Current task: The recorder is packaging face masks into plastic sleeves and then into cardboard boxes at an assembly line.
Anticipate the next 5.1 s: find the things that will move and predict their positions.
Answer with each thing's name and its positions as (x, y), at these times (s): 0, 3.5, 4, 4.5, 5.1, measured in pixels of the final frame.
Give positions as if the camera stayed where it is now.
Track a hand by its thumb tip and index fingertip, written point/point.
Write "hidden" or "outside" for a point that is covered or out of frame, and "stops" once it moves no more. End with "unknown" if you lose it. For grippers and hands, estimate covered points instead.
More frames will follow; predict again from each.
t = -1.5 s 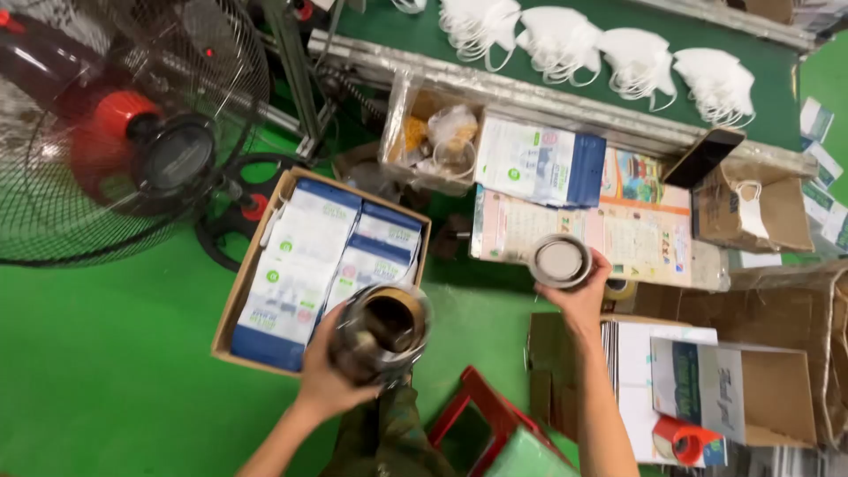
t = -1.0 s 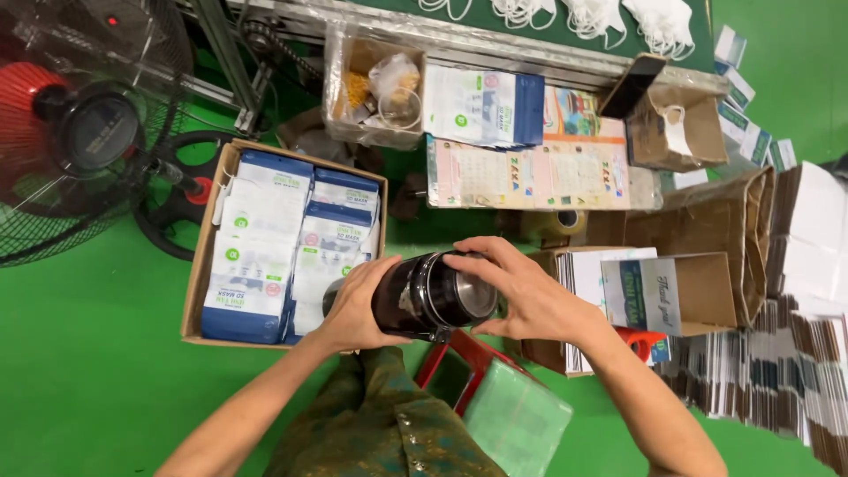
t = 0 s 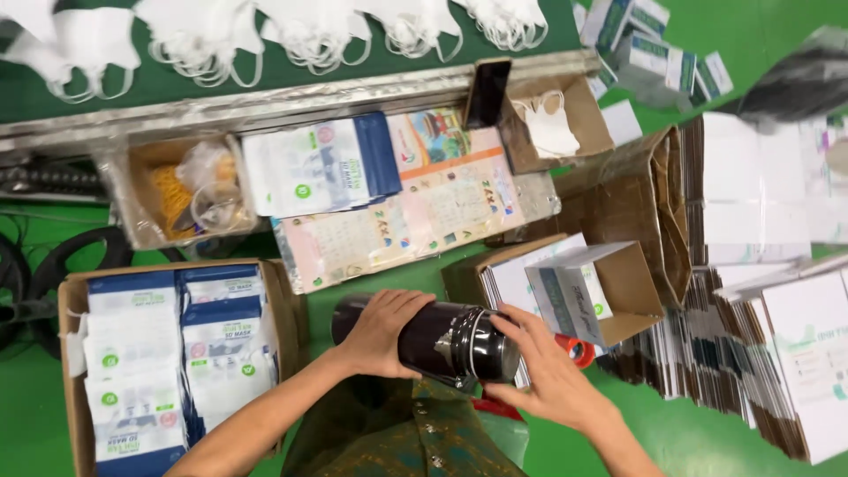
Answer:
dark thermos bottle: (417, 337) hidden hidden hidden (472, 266)
round steel thermos lid: (496, 350) hidden hidden hidden (474, 260)
stack of white masks: (504, 19) (504, 19) outside (475, 111) (570, 254)
left hand: (422, 372)/(430, 294) (466, 73)/(465, 34) (508, 31)/outside (461, 100)/(458, 99) (420, 234)/(412, 192)

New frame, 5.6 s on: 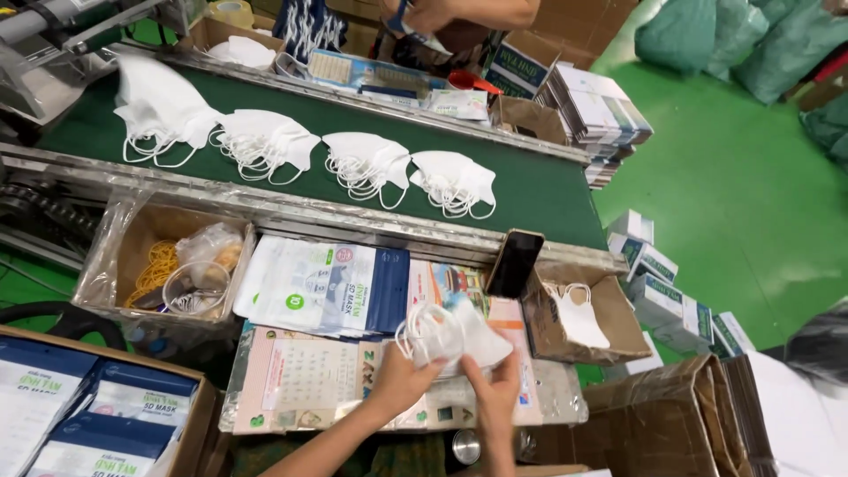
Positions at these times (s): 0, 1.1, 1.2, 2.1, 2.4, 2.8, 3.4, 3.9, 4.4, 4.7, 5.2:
stack of white masks: (453, 338) (473, 355) (463, 323) (484, 343) (462, 327) (399, 336) hidden hidden hidden hidden hidden
blue and white mask sleeve: (331, 288) (331, 288) (331, 288) (343, 301) (363, 308) (396, 301) (432, 384) (450, 383) (473, 366) (482, 352) (491, 338)
left hand: (449, 374)/(444, 339) (451, 368)/(457, 354) (447, 335)/(451, 319) (384, 307)/(384, 310) (406, 320)/(410, 314) (417, 338)/(408, 281) (442, 395)/(450, 352) (454, 405)/(459, 378) (481, 376)/(479, 369) (490, 363)/(487, 358) (494, 361)/(492, 356)
right hand: (478, 357)/(501, 334) (448, 367)/(475, 314) (452, 354)/(464, 325) (462, 360)/(485, 342) (442, 346)/(451, 331) (433, 342)/(440, 313) (456, 397)/(457, 377) (461, 414)/(460, 400) (491, 380)/(501, 377) (495, 368)/(504, 363) (502, 363)/(510, 360)

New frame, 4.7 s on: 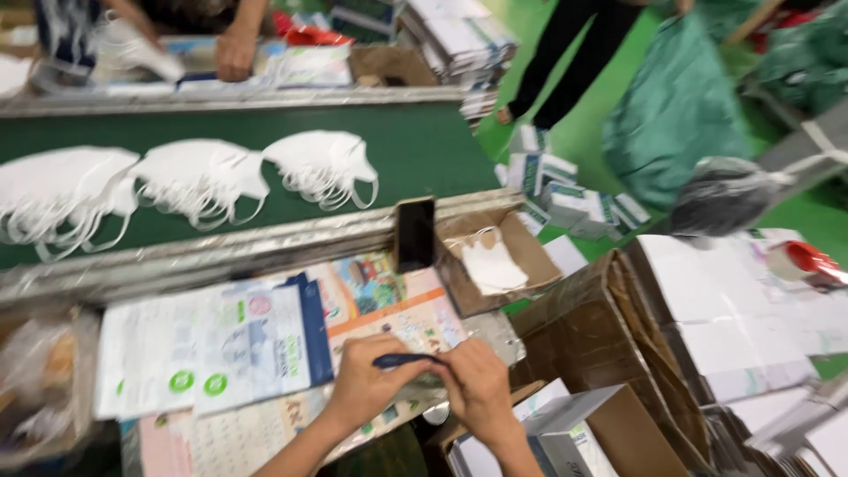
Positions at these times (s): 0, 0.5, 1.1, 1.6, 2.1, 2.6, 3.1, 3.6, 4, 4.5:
stack of white masks: (322, 164) (322, 164) (322, 164) (322, 164) (325, 161) (408, 316) (422, 370) (355, 421) (363, 432) (427, 358)
blue and white mask sleeve: (408, 372) (416, 352) (418, 341) (398, 297) (411, 314) stops
left hand: (425, 363)/(420, 358) (429, 357)/(426, 351) (432, 346)/(429, 342) (359, 226)/(346, 223) (348, 183)/(321, 144) (386, 316)/(390, 288) (392, 449)/(378, 373) (354, 442)/(334, 391) (355, 437)/(361, 390) (344, 333)/(335, 319)
right hand: (431, 368)/(438, 360) (437, 355)/(444, 348) (439, 343)/(446, 338) (400, 332)/(452, 282) (433, 345)/(456, 317) (435, 315)/(451, 255) (440, 369)/(464, 340) (367, 429)/(376, 368) (355, 431)/(355, 364) (392, 386)/(402, 360)

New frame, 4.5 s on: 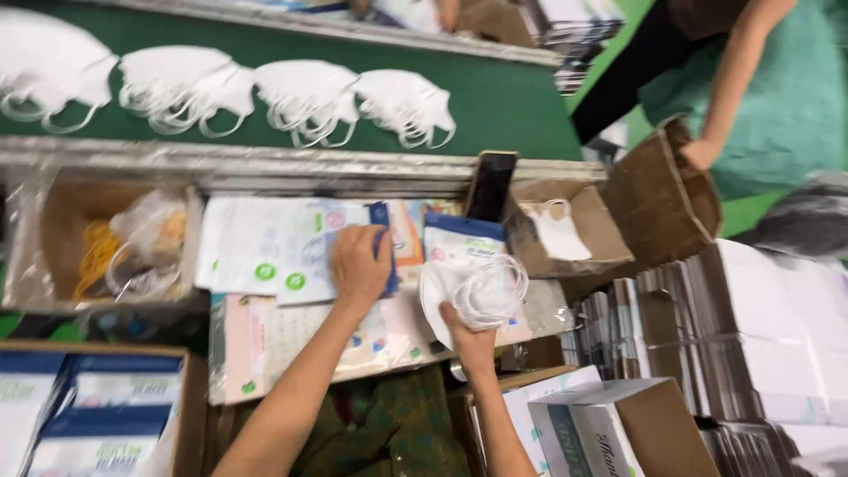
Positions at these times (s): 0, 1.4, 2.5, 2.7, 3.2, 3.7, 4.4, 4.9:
stack of white masks: (404, 106) (404, 106) (404, 106) (404, 106) (402, 91) (473, 236) (444, 282) (424, 336)
blue and white mask sleeve: (338, 252) (423, 299) (453, 313) (466, 245) (467, 233) (458, 244) stops
left hand: (399, 256)/(394, 242) (423, 302)/(424, 254) (456, 304)/(452, 298) (434, 192)/(441, 193) (429, 116)/(407, 76) (452, 222)/(451, 198) (436, 329)/(433, 302) (414, 341)/(407, 309)
right hand: (433, 315)/(445, 296) (429, 315)/(426, 301) (476, 315)/(482, 304) (458, 291)/(516, 241) (477, 264)/(509, 237) (518, 228)/(547, 188) (468, 303)/(497, 277) (421, 344)/(427, 302)

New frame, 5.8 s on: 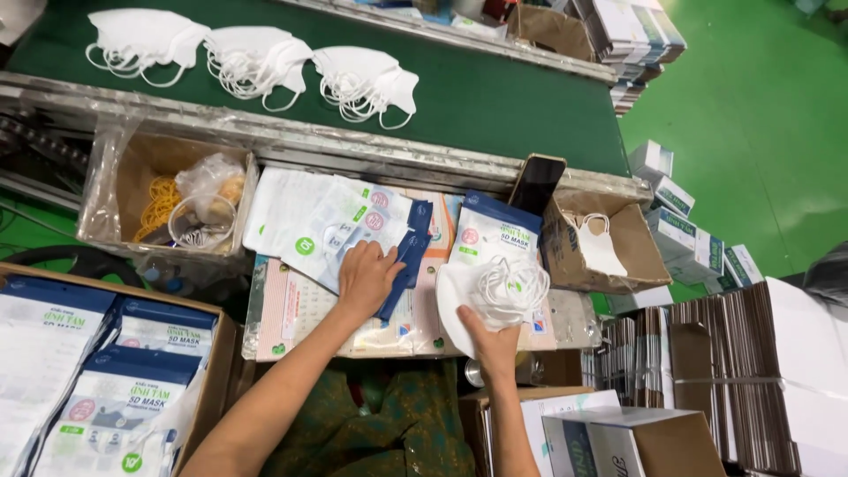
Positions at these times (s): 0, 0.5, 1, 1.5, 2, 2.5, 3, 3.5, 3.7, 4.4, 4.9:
stack of white masks: (490, 295) (466, 268) hidden hidden hidden hidden hidden hidden hidden hidden hidden
stack of white masks: (364, 82) (364, 82) (364, 82) (364, 82) (364, 82) (364, 82) (408, 93) (515, 334) (569, 313) (455, 346) (459, 355)
blue and white mask sleeve: (351, 252) (368, 272) (437, 320) (438, 318) (475, 321) (493, 259) (491, 252) (497, 259) stops
left hand: (402, 268)/(393, 249) (396, 254)/(398, 249) (448, 312)/(456, 271) (446, 328)/(447, 307) (482, 311)/(483, 300) (493, 166)/(476, 113) (388, 116)/(387, 105) (440, 313)/(446, 251) (425, 318)/(425, 281) (448, 361)/(448, 307) (443, 360)/(451, 348)
right hand: (462, 310)/(479, 292) (423, 277)/(440, 259) (452, 325)/(454, 312) (462, 341)/(461, 323) (491, 321)/(498, 318) (487, 268)/(556, 242) (519, 272)/(543, 256) (516, 306)/(523, 264) (548, 320)/(569, 299) (447, 354)/(457, 319) (440, 356)/(456, 318)

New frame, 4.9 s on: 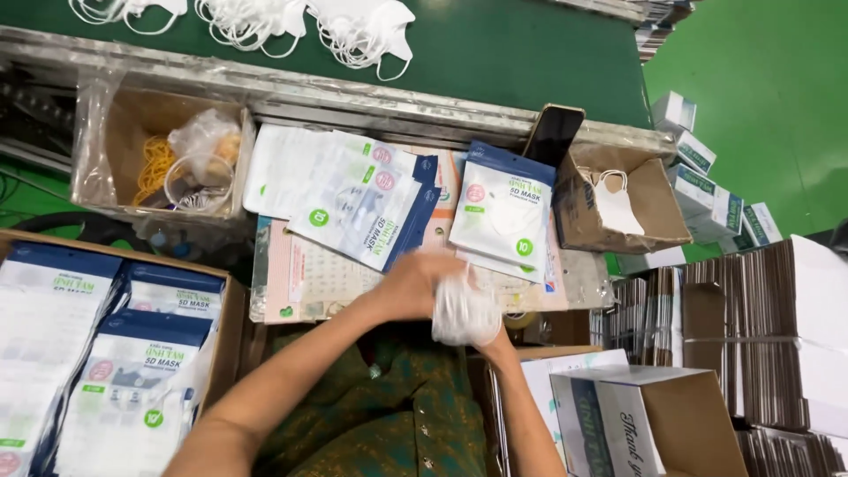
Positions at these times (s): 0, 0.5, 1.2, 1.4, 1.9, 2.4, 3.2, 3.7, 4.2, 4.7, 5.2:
stack of white masks: (465, 307) (490, 271) (409, 227) (455, 245) hidden hidden hidden hidden hidden hidden hidden
stack of white masks: (360, 29) (360, 29) (360, 29) (360, 29) (360, 29) (360, 29) (390, 37) (495, 248) (466, 254) (440, 299) (450, 301)
blue and white mask sleeve: (363, 212) (353, 204) (410, 251) (449, 261) (448, 276) (482, 271) (488, 202) (500, 199) stops
left hand: (448, 312)/(457, 300) (407, 217)/(399, 207) (418, 224)/(406, 163) (451, 260)/(460, 212) (460, 281)/(468, 254) (491, 264)/(484, 258) (394, 66)/(381, 32) (456, 246)/(460, 210) (459, 319)/(455, 264) (443, 312)/(437, 260) (441, 311)/(436, 257)
right hand: (446, 309)/(461, 272) (473, 281)/(490, 260) (428, 241)/(443, 215) (450, 270)/(451, 261) (471, 290)/(465, 274) (507, 274)/(515, 269) (509, 217)/(556, 193) (531, 251)/(532, 223) (485, 277)/(506, 256) (439, 311)/(450, 271) (443, 298)/(452, 274)

